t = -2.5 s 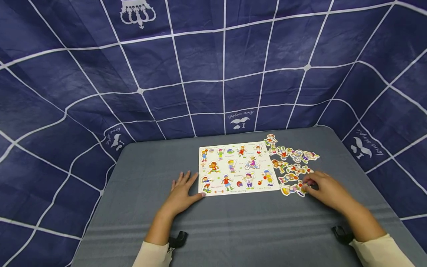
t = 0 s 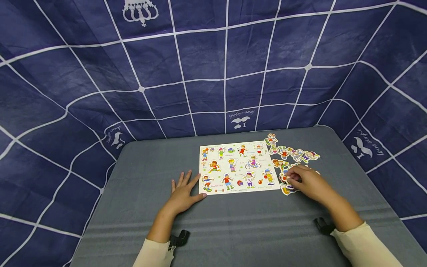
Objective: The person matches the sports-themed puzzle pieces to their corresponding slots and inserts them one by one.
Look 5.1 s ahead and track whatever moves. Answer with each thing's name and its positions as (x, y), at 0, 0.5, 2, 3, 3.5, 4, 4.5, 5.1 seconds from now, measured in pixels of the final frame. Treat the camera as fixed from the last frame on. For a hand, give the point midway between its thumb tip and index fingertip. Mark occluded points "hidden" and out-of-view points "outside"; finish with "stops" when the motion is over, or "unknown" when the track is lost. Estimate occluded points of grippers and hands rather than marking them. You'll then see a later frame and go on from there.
basketball player puzzle piece: (287, 180) (278, 178) (269, 177) stops
right hand: (287, 180) (279, 179) (268, 178) (277, 173) (284, 175) (289, 184) (292, 191) (293, 191)

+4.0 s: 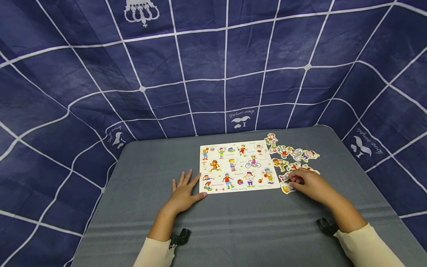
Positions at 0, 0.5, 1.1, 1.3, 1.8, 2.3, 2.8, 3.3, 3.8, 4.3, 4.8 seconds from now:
yellow-haired athlete puzzle piece: (288, 188) (290, 189) (290, 188) (290, 186) (284, 181) (273, 175) (262, 172) (249, 168) (240, 166) (234, 165) (233, 165)
right hand: (289, 183) (292, 190) (292, 190) (293, 189) (284, 184) (274, 179) (262, 175) (248, 170) (238, 168) (232, 166) (230, 167)

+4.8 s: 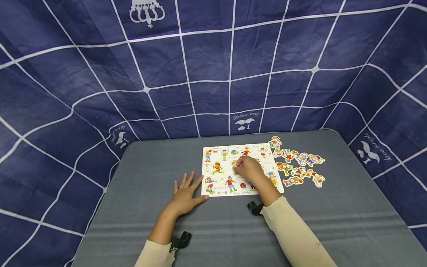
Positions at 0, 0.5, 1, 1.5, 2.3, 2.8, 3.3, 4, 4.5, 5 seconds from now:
right hand: (233, 169) (234, 169) (235, 167) (240, 157) (260, 158) (274, 163) (288, 170) (291, 179) (292, 183) (292, 183)

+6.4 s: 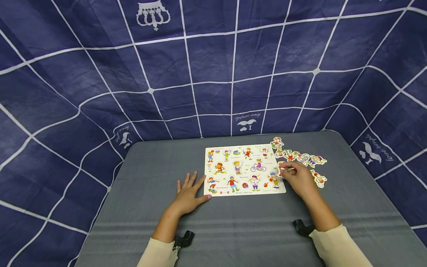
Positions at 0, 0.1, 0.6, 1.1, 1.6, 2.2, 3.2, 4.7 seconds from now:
volleyball player puzzle piece: (282, 174) (279, 173) (268, 169) (259, 165) (252, 164) (243, 163) (224, 161) (210, 156)
right hand: (282, 170) (279, 170) (268, 167) (257, 164) (250, 163) (239, 163) (221, 161) (206, 157)

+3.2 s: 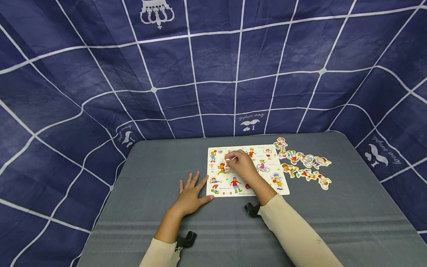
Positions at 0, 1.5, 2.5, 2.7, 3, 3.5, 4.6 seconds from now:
volleyball player puzzle piece: (228, 162) (213, 156) stops
right hand: (224, 162) (209, 157) (209, 157) (209, 157) (209, 157) (209, 153) (217, 148)

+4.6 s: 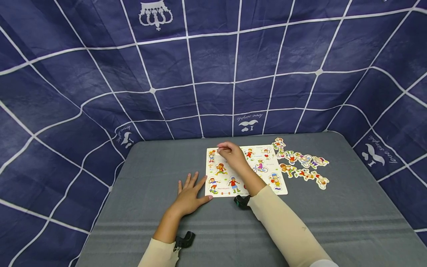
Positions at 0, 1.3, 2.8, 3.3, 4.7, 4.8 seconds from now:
right hand: (215, 148) (239, 154) (274, 161) (283, 164) (287, 169) (287, 170)

